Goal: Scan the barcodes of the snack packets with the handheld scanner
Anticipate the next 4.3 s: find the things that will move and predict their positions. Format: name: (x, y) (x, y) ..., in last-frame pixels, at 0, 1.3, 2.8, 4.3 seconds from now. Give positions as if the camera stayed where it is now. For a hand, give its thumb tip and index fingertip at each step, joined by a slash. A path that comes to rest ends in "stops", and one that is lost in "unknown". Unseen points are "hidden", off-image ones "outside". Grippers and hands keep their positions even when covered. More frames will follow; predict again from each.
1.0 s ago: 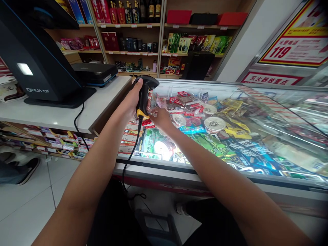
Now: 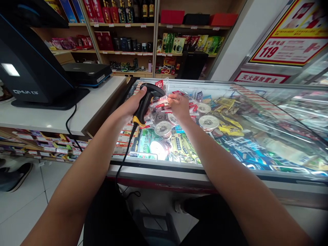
black and yellow barcode scanner: (146, 100) (138, 93) (144, 97) (144, 99)
clear jerky packet with red label: hidden (149, 107) (155, 111) (162, 93)
left hand: (146, 82)/(154, 98) (134, 71)/(146, 91) (140, 79)/(152, 97) (144, 78)/(154, 99)
right hand: (168, 98)/(167, 96) (144, 115)/(150, 113) (159, 105)/(163, 104) (164, 98)/(165, 97)

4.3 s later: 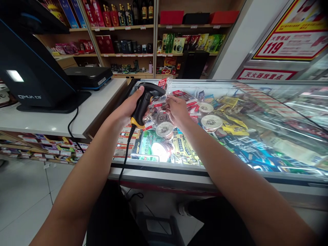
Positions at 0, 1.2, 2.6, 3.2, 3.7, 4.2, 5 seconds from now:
black and yellow barcode scanner: (144, 101) (134, 92) (147, 102) (144, 98) (159, 96) (222, 86) (221, 108)
clear jerky packet with red label: hidden (143, 120) (163, 103) (184, 95) (190, 97) (202, 101) (202, 101)
left hand: (143, 80)/(154, 100) (126, 71)/(142, 88) (142, 80)/(154, 95) (139, 86)/(152, 95) (161, 98)/(163, 98) (175, 87)/(169, 82) unknown
right hand: (165, 100)/(165, 98) (141, 132)/(149, 112) (160, 103)/(162, 98) (189, 93)/(193, 86) (175, 94)/(178, 99) (215, 78)/(201, 85) (213, 105)/(206, 100)

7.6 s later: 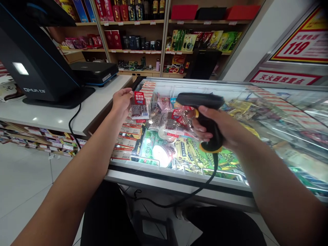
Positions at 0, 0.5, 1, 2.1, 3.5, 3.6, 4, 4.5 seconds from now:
black and yellow barcode scanner: (206, 119) (223, 110) (214, 108) (198, 125) (202, 123) (200, 125) (201, 123) (212, 115)
clear jerky packet with red label: (139, 107) (135, 112) (135, 112) hidden hidden hidden hidden hidden
clear jerky packet with red label: (197, 117) (197, 117) (180, 110) (154, 97) (159, 93) (158, 93) (157, 94) (136, 113)
left hand: (133, 92)/(132, 89) (160, 109)/(163, 107) (168, 100)/(168, 108) (142, 88)/(144, 96) (148, 91)/(148, 93) (147, 91)/(146, 93) (145, 91)/(145, 93) (165, 113)/(165, 111)
right hand: (196, 107)/(194, 117) (212, 97)/(212, 108) (205, 97)/(204, 103) (184, 118)/(189, 124) (189, 114)/(192, 123) (187, 115)/(191, 125) (187, 114)/(192, 122) (199, 108)/(203, 115)

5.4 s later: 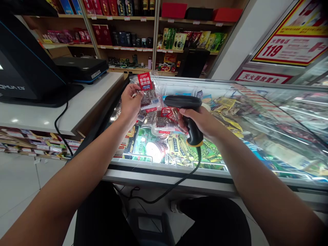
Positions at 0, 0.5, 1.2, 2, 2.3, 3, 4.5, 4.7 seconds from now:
black and yellow barcode scanner: (190, 118) (192, 113) (197, 113) (195, 105) (188, 117) (195, 112) (191, 116) (191, 116)
clear jerky packet with red label: (148, 92) (144, 100) (131, 106) hidden hidden hidden hidden hidden
clear jerky packet with red label: hidden (180, 116) (180, 116) (166, 100) (149, 90) (143, 96) hidden hidden
clear jerky packet with red label: hidden hidden hidden (176, 119) (176, 119) (176, 119) (150, 90) (146, 94)
left hand: (142, 93)/(139, 90) (139, 100)/(142, 96) (151, 114)/(150, 109) (161, 102)/(156, 93) (148, 95)/(141, 91) (142, 101)/(136, 89) (148, 92)/(148, 90) unknown
right hand: (178, 110)/(182, 118) (181, 106)/(184, 113) (187, 104)/(190, 111) (185, 101)/(185, 101) (176, 112)/(179, 117) (184, 106)/(185, 112) (178, 112)/(183, 116) (176, 113)/(181, 117)

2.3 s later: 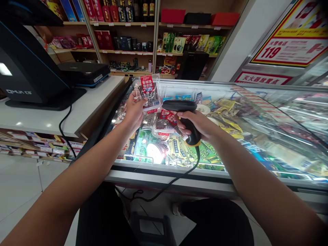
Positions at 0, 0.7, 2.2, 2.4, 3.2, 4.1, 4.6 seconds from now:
black and yellow barcode scanner: (187, 119) (193, 113) (189, 118) (189, 118) (192, 113) (189, 117) (192, 114)
clear jerky packet with red label: (149, 94) (143, 99) hidden hidden hidden hidden hidden
clear jerky packet with red label: (172, 121) (172, 121) (150, 94) (146, 97) (133, 108) hidden hidden
clear jerky packet with red label: hidden hidden (163, 121) (163, 121) (163, 121) (167, 121) (168, 114)
left hand: (148, 98)/(142, 94) (142, 104)/(136, 92) (148, 95)/(149, 93) unknown
right hand: (175, 115)/(178, 119) (182, 108)/(184, 114) (177, 114)/(182, 118) (175, 115)/(180, 119) (181, 107)/(179, 106) (181, 107)/(179, 112) (184, 106)/(176, 108)

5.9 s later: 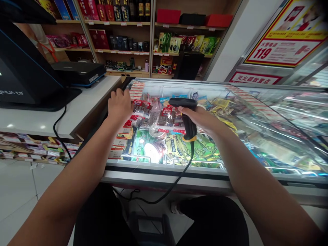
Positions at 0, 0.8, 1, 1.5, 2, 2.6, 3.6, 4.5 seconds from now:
clear jerky packet with red label: (167, 118) (167, 118) (167, 118) (167, 118) (159, 106) (150, 92) (149, 90) (139, 107)
left hand: (132, 103)/(130, 93) (170, 132)/(165, 121) (166, 124)/(162, 119) (145, 121)/(146, 114) unknown
right hand: (177, 108)/(177, 113) (175, 106)/(174, 114) (172, 109)/(171, 115) (173, 108)/(172, 113) (181, 107)/(177, 110) (172, 112)/(174, 115) (172, 113)/(176, 117) (176, 109)/(176, 113)

